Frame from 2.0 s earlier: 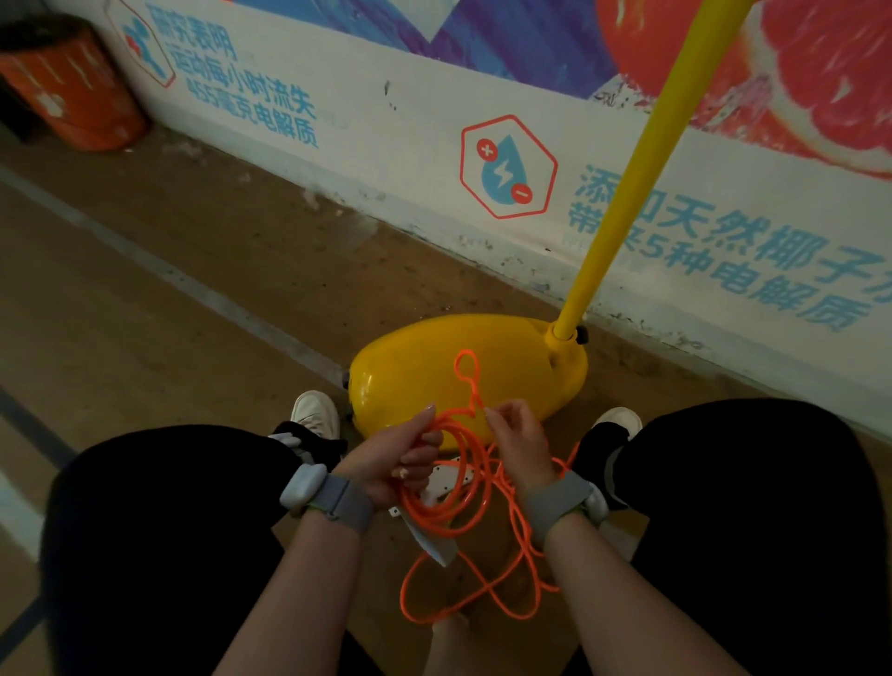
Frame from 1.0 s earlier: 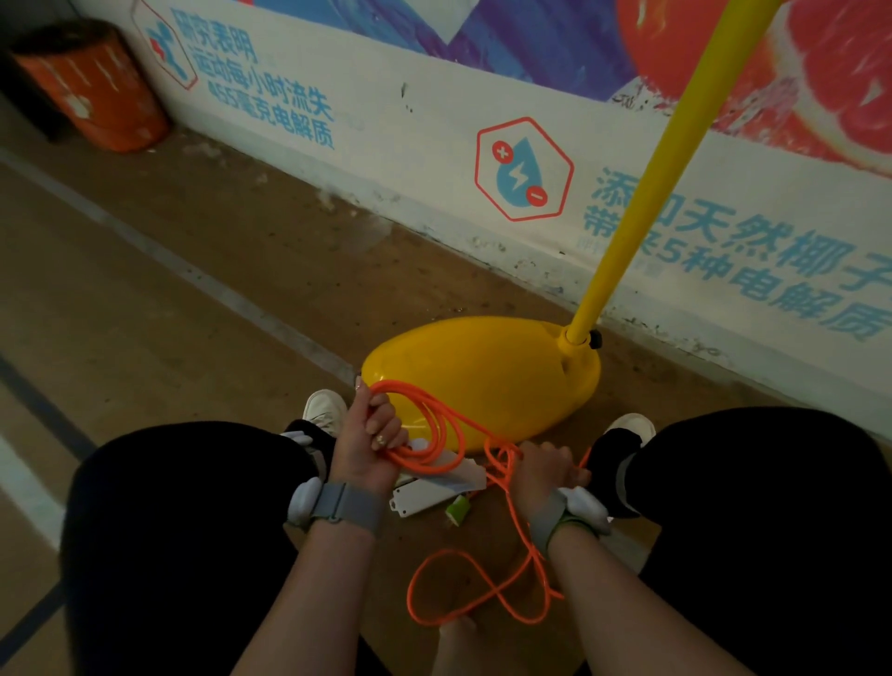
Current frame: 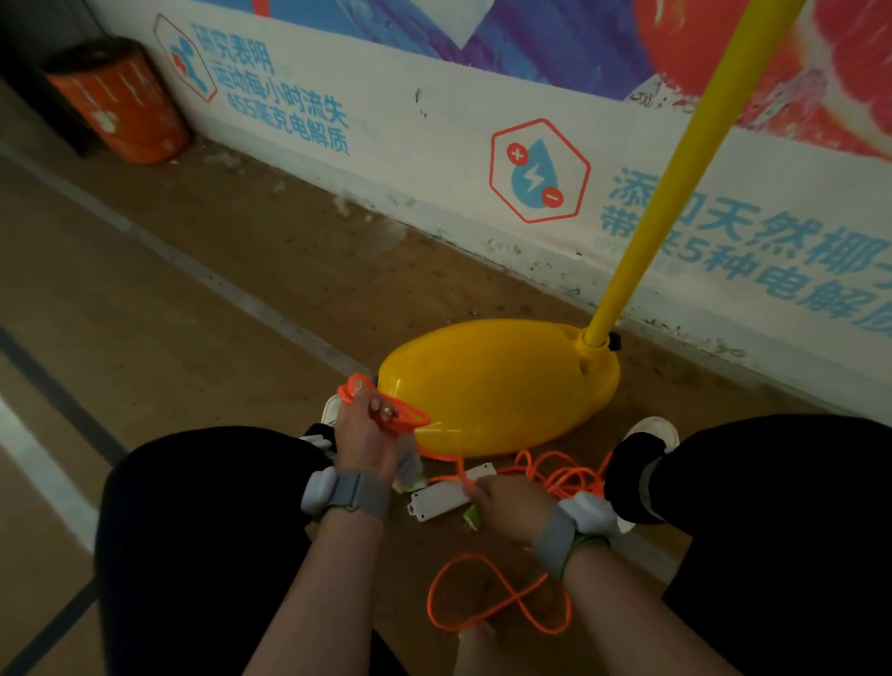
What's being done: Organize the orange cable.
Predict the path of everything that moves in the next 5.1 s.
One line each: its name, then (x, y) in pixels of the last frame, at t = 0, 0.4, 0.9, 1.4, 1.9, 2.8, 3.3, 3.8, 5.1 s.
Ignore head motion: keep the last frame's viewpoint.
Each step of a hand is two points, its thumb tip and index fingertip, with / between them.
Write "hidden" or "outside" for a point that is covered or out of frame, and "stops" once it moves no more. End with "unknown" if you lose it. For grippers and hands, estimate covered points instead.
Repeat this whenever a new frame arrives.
orange cable with white power strip: (390, 415) (433, 454) (489, 476) (490, 493) (487, 474) (409, 411) (387, 410) (474, 493) (447, 481)
left hand: (362, 383)/(374, 398) (428, 400)/(434, 410) (499, 445)/(503, 441) (498, 435)/(490, 462) (464, 411)/(486, 435) (347, 366)/(367, 386) (362, 365)/(374, 393) (472, 414)/(496, 447) (469, 437)/(462, 459)
right hand: (473, 485)/(471, 485) (426, 487)/(439, 513) (487, 417)/(526, 443) (497, 402)/(525, 422) (508, 401)/(499, 441) (493, 469)/(524, 508) (435, 501)/(466, 532) (444, 454)/(473, 477) (515, 465)/(526, 484)

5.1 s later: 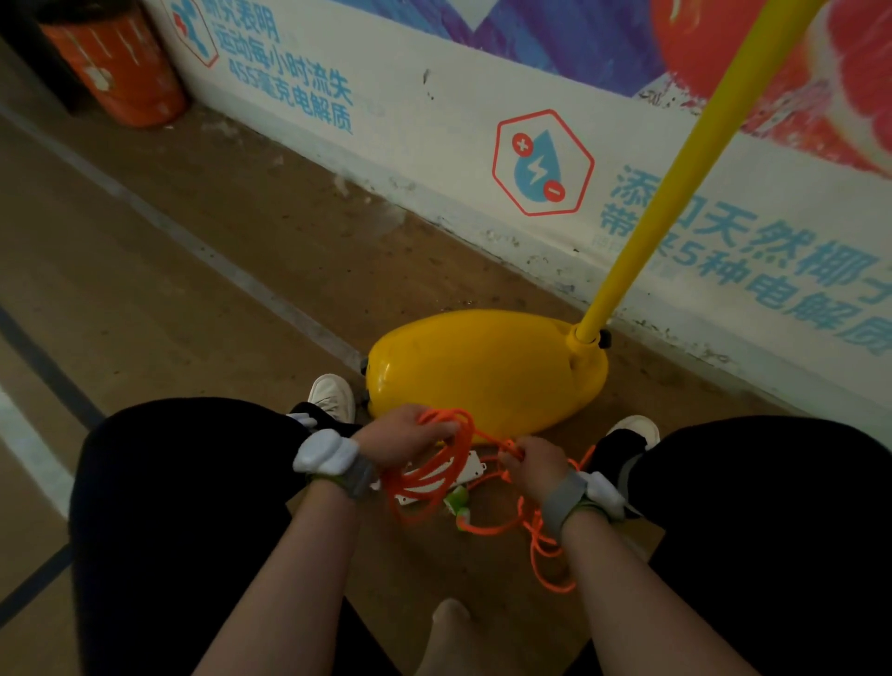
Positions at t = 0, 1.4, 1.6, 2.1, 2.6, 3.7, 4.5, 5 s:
orange cable with white power strip: (432, 464) (441, 441) (447, 470) (441, 472) (449, 458) (365, 407) (465, 500) (451, 482)
left hand: (456, 421)/(448, 443) (437, 386)/(449, 408) (474, 417)/(466, 438) (469, 430)/(455, 446) (454, 402)/(460, 427) (311, 373)/(344, 387) (479, 410)/(474, 469) (467, 434)/(466, 453)
right hand: (500, 452)/(509, 471) (517, 475)/(521, 469) (503, 442)/(496, 405) (499, 417)/(510, 432) (496, 406)/(487, 435) (453, 485)/(459, 486) (455, 449)/(470, 438) (517, 432)/(508, 423)

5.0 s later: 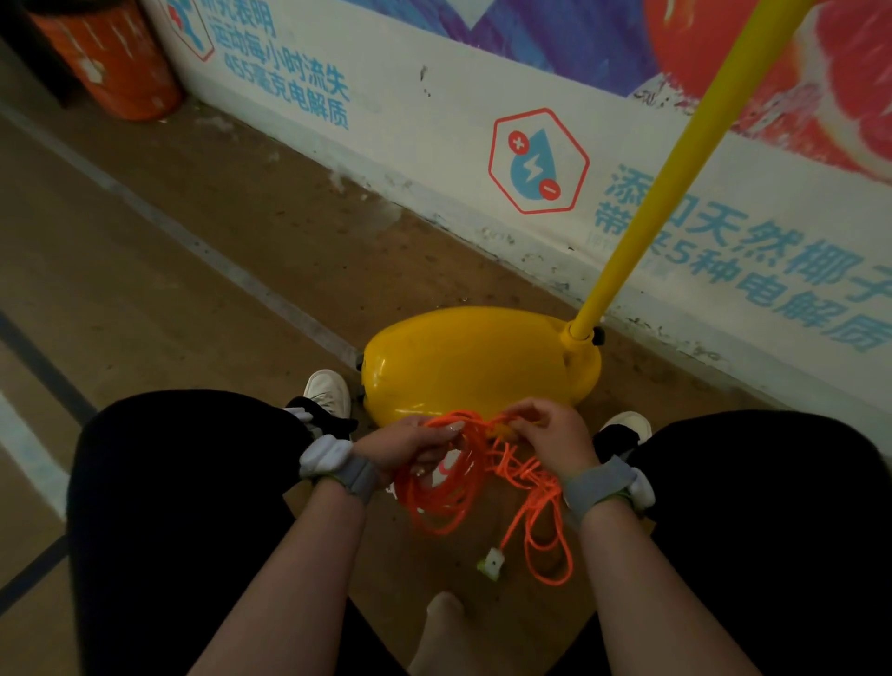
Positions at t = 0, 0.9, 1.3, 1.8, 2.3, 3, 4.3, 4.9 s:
orange cable with white power strip: (446, 474) (445, 442) (453, 434) (395, 388) (422, 437) (453, 489) (447, 445) (449, 464)
left hand: (462, 427)/(461, 446) (421, 372)/(439, 413) (442, 387)/(441, 403) (367, 354)/(379, 367) (442, 396)/(430, 397) (476, 444)/(465, 466) (421, 391)/(429, 417) (448, 422)/(444, 438)
right hand: (512, 425)/(503, 416) (490, 406)/(464, 424) (477, 417)/(460, 441) (459, 454)/(467, 487) (422, 456)/(426, 462) (483, 410)/(502, 431) (539, 395)/(544, 412) (576, 376)/(591, 387)

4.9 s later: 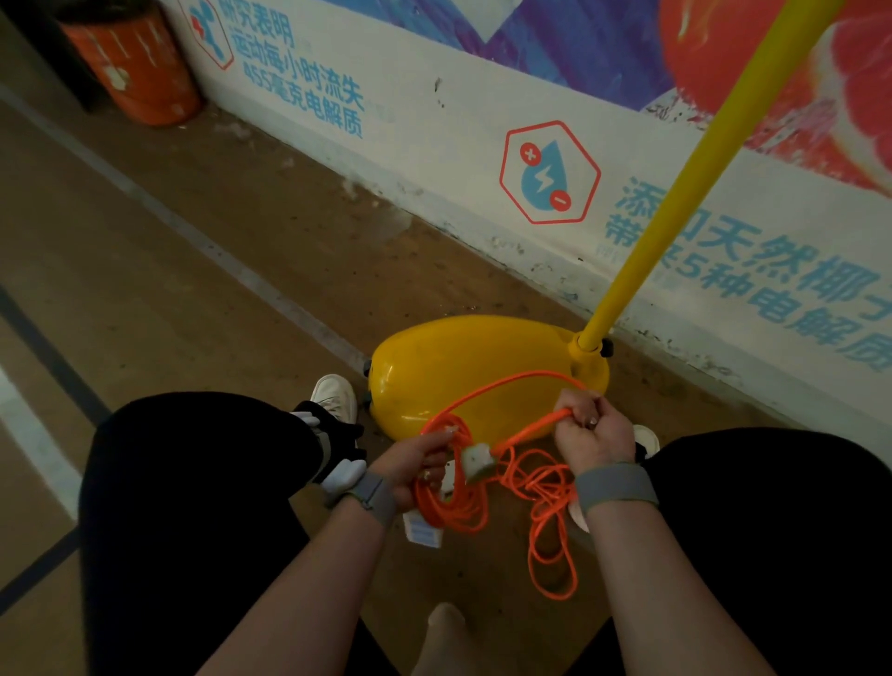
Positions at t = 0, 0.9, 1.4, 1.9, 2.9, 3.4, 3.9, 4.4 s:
orange cable with white power strip: (454, 474) (449, 470) (442, 465) (466, 449) (451, 425) (433, 427) (466, 438) (466, 431)
left hand: (454, 431)/(450, 447) (449, 423)/(446, 438) (450, 435)/(442, 447) (454, 421)/(472, 425) (438, 389)/(470, 400) (382, 370)/(414, 404) (449, 388)/(462, 414) (457, 387)/(456, 415)
right hand: (584, 389)/(598, 400) (603, 387)/(596, 404) (556, 414)/(555, 427) (517, 410)/(502, 424) (536, 431)/(518, 465) (554, 418)/(544, 428) (468, 445)/(446, 457) (483, 437)/(484, 443)

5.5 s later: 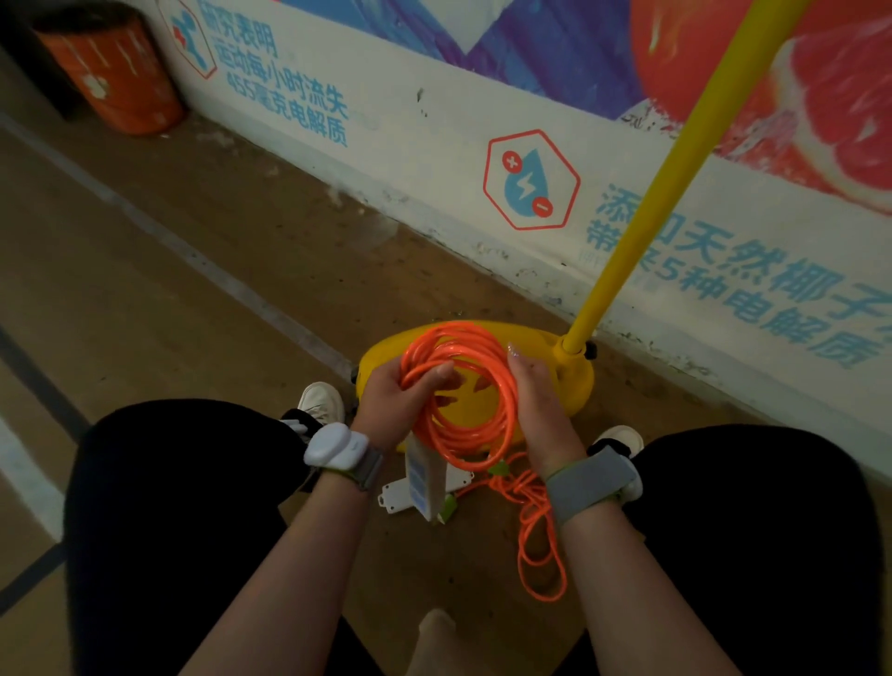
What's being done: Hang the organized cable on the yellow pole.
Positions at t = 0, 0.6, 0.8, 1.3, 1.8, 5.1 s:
orange cable with white power strip: (460, 394) (525, 218) (585, 102) outside outside hidden
left hand: (448, 368)/(452, 364) (519, 184)/(510, 89) (595, 20)/outside outside outside unknown
right hand: (506, 343)/(484, 363) (541, 200)/(556, 139) (618, 43)/outside outside unknown

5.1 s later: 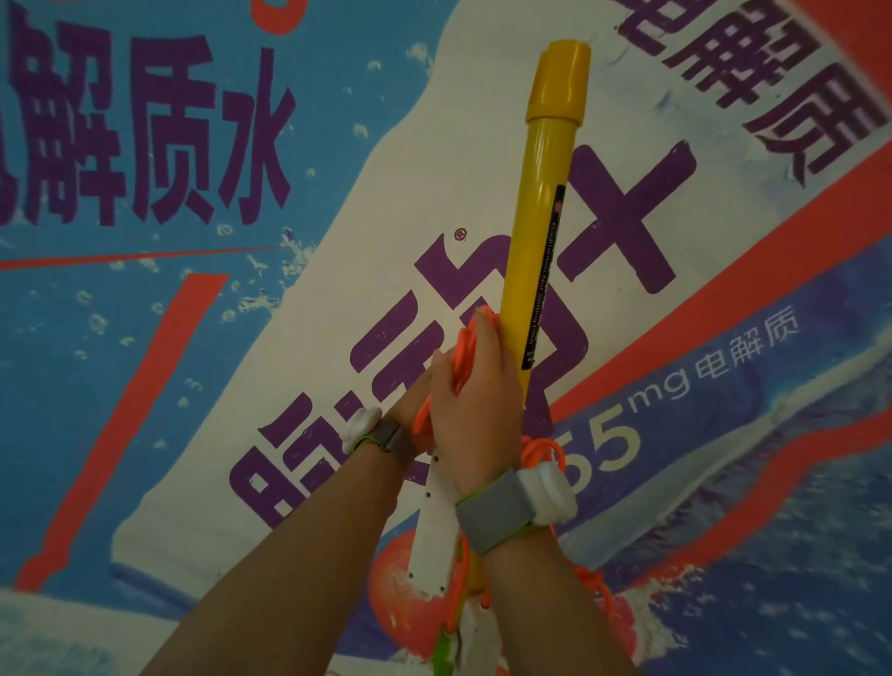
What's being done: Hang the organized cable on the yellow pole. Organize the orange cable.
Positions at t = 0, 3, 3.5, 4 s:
right hand: (439, 343)/(483, 298) outside outside outside

